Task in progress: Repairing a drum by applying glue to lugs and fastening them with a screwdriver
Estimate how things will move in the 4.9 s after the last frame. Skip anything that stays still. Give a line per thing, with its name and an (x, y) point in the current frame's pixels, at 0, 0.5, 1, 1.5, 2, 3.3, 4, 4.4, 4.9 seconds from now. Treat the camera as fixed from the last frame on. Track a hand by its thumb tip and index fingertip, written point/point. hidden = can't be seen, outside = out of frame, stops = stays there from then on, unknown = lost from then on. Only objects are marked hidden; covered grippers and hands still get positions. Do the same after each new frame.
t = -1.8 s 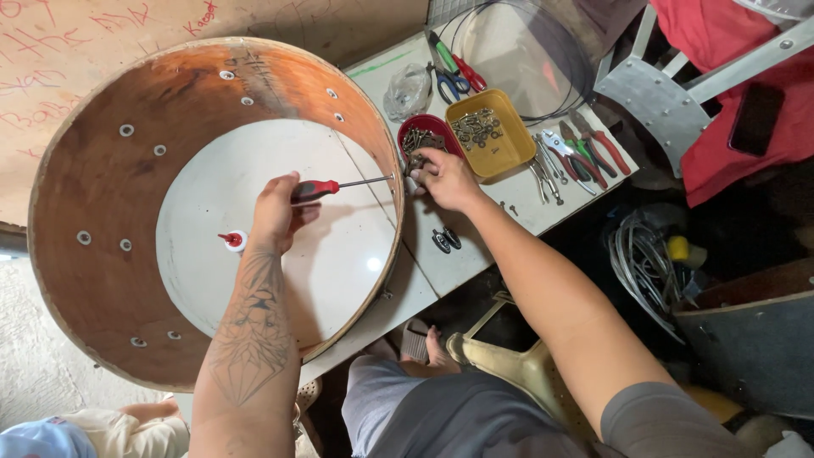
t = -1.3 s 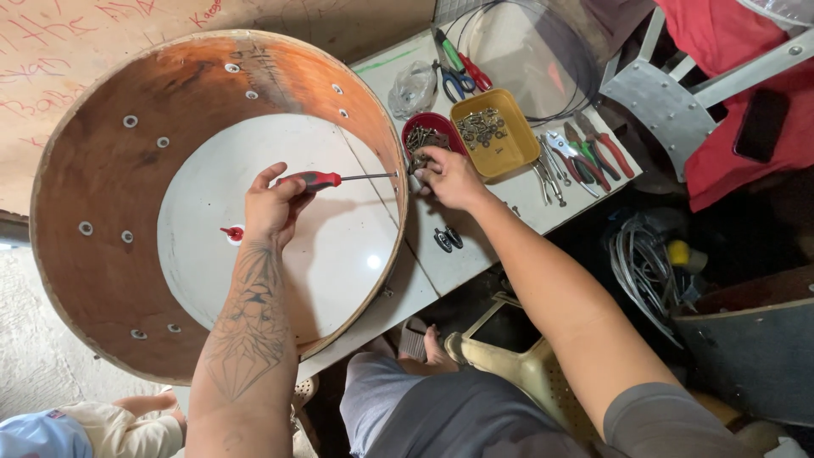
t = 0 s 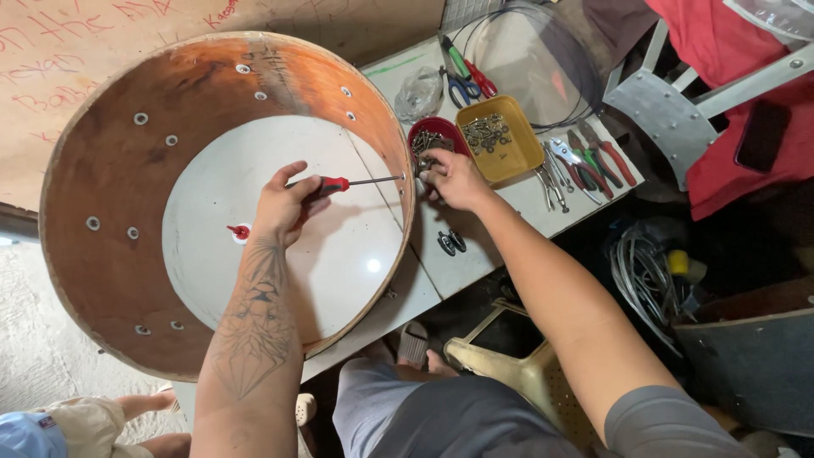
red and black screwdriver: (340, 184) (338, 182) (339, 186) (338, 182) (338, 184) (356, 231) stops
white glue bottle with red nozzle: (242, 233) (242, 233) (242, 233) (242, 233) (242, 233) (242, 233) (291, 191) (437, 174) (477, 191)
chrome drum lug: (424, 168) (422, 166) (426, 169) (471, 199) (470, 220) stops
chrome drum lug: (458, 240) (458, 240) (458, 240) (458, 240) (458, 240) (527, 163) (514, 158) (517, 182) (535, 206)
left hand: (318, 177)/(304, 165) (319, 194)/(303, 172) (311, 177)/(305, 182) (314, 186)/(303, 168) (311, 190)/(302, 171) (281, 284)/(278, 295) (316, 206)/(291, 182) (420, 196)/(437, 149) (446, 206)/(479, 176)
right hand: (424, 176)/(418, 159) (424, 173)/(418, 158) (424, 177)/(420, 159) (467, 207)/(470, 197) (457, 246)/(457, 231) (516, 187)/(529, 163) (503, 182)/(519, 154) (501, 200)/(517, 175) (511, 220)/(529, 195)

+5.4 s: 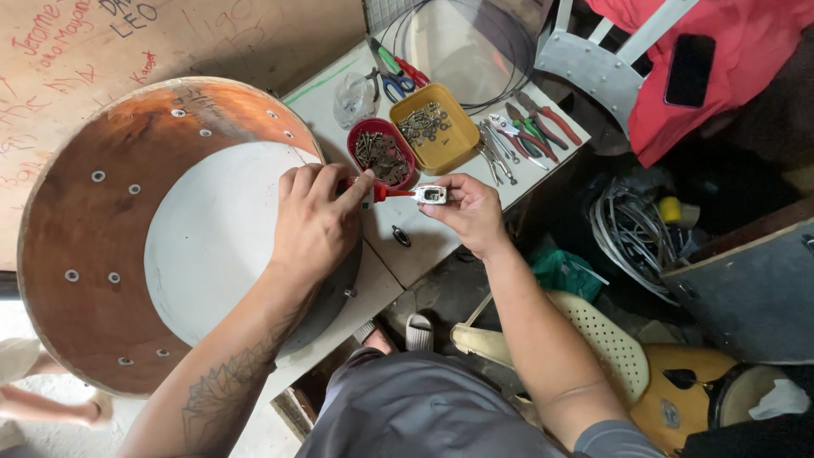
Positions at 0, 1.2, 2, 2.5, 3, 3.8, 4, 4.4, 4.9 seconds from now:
red and black screwdriver: (310, 240) (310, 240) (315, 236) (285, 222) (284, 226) (287, 219) (281, 214) stops
white glue bottle with red nozzle: (366, 191) (239, 241) stops
chrome drum lug: (430, 195) (385, 177) (358, 173) (348, 172) stops
left hand: (354, 196)/(370, 179) (266, 248)/(243, 240) (321, 262)/(304, 254) (272, 245)/(277, 239) (274, 250)/(279, 240) (272, 241)/(275, 225) (268, 236)/(269, 222) (264, 234)/(262, 215) (268, 222)/(264, 218)
right hand: (423, 209)/(434, 185) (383, 190)/(383, 165) (362, 185)/(354, 162) (357, 185)/(343, 164) stops

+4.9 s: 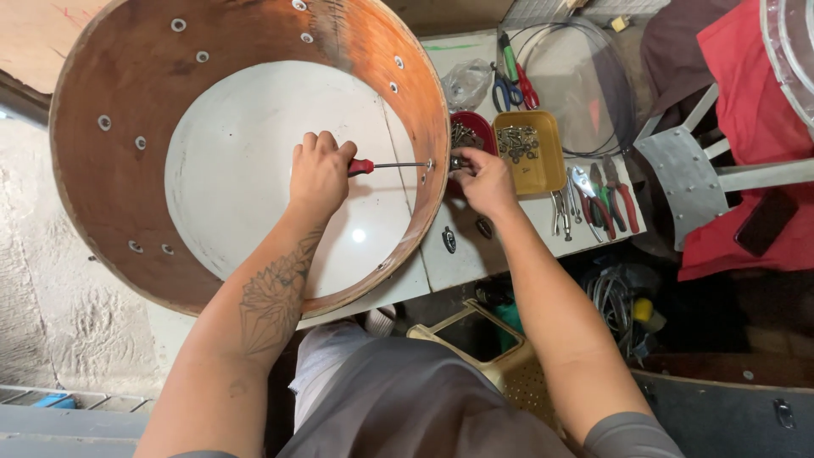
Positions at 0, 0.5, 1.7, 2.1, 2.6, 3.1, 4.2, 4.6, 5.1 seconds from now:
left hand: (348, 167)/(345, 160) (349, 179)/(358, 162) (340, 184)/(339, 170) (341, 186)/(346, 156) (341, 178)/(345, 154) (345, 176)/(344, 151) (346, 184)/(347, 157) (331, 175)/(345, 149) (337, 180)/(340, 155)

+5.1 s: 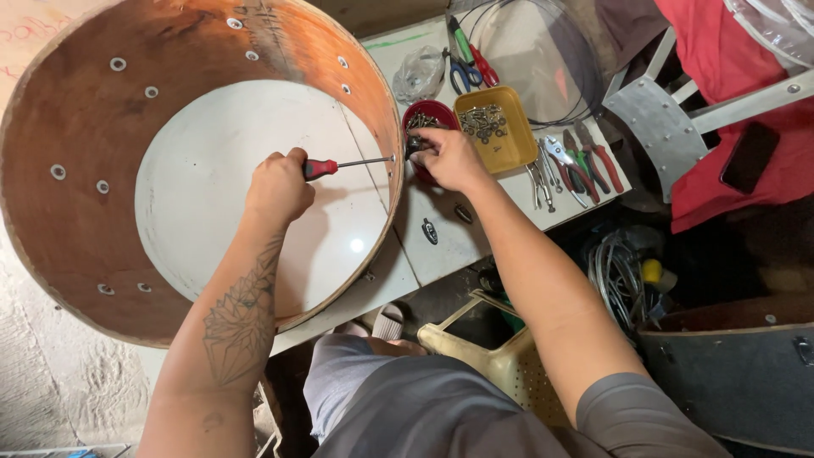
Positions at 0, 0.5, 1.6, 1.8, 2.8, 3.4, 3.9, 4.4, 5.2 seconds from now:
left hand: (302, 191)/(301, 166) (305, 197)/(302, 171) (304, 192)/(306, 165) (308, 192)/(303, 167) (296, 182)/(301, 165) (289, 187)/(297, 162) (306, 191)/(303, 174) (329, 198)/(305, 170) (305, 183)/(300, 160)

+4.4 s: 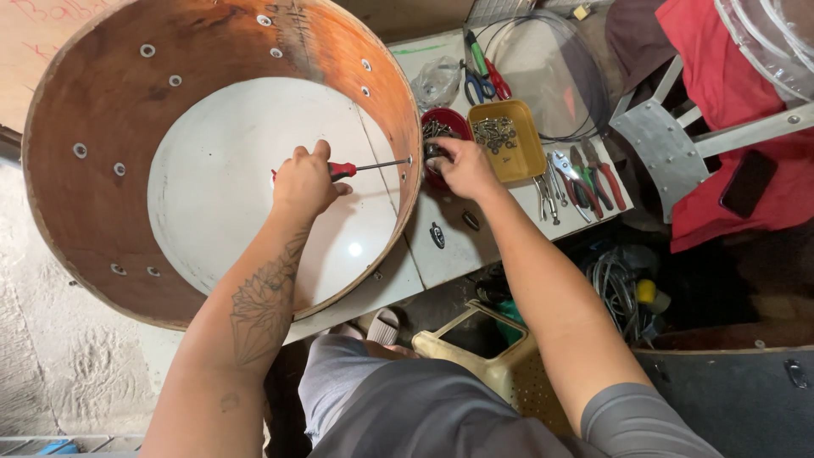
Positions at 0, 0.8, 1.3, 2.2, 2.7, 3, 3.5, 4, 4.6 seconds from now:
red and black screwdriver: (348, 169) (344, 161) (344, 166) (344, 165) (344, 165) (345, 169) (339, 158) (344, 162) (344, 194)
chrome drum lug: (432, 151) (429, 152) (432, 153) (432, 165) stops
left hand: (344, 194)/(322, 165) (321, 178)/(318, 155) (327, 186)/(322, 167) (317, 185)/(315, 161) (326, 179)/(323, 162) (318, 186)/(324, 169) (316, 153)/(309, 139) (317, 153)/(319, 164) (336, 212)/(321, 204)
right hand: (428, 167)/(423, 144) (428, 167)/(420, 145) (427, 163)/(423, 142) (406, 175)/(435, 151) (407, 179)/(434, 153) (408, 177)/(433, 152) (405, 175)/(429, 153) (408, 171)/(431, 152) (412, 171)/(434, 151)

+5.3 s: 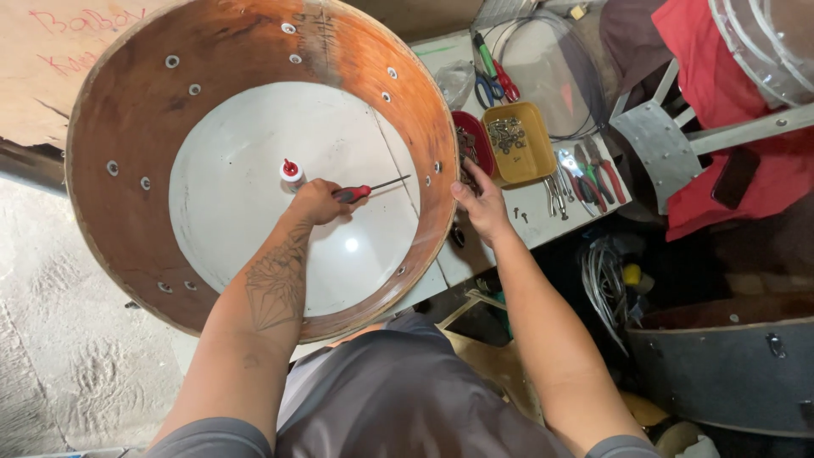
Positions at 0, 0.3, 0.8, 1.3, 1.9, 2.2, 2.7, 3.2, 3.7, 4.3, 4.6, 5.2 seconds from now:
red and black screwdriver: (362, 191) (375, 185) (378, 182) (377, 185) (377, 176) (379, 175) (378, 169) (379, 173) (377, 169) stops
left hand: (354, 214)/(343, 201) (362, 207)/(356, 190) (364, 206)/(359, 189) (361, 206)/(356, 191) (332, 158)/(350, 183) (353, 185)/(348, 169) (349, 174)/(341, 157) (355, 178)/(351, 161) (357, 171)/(347, 156) (359, 172)/(354, 155) (353, 153)/(349, 155) (356, 173)/(345, 147)

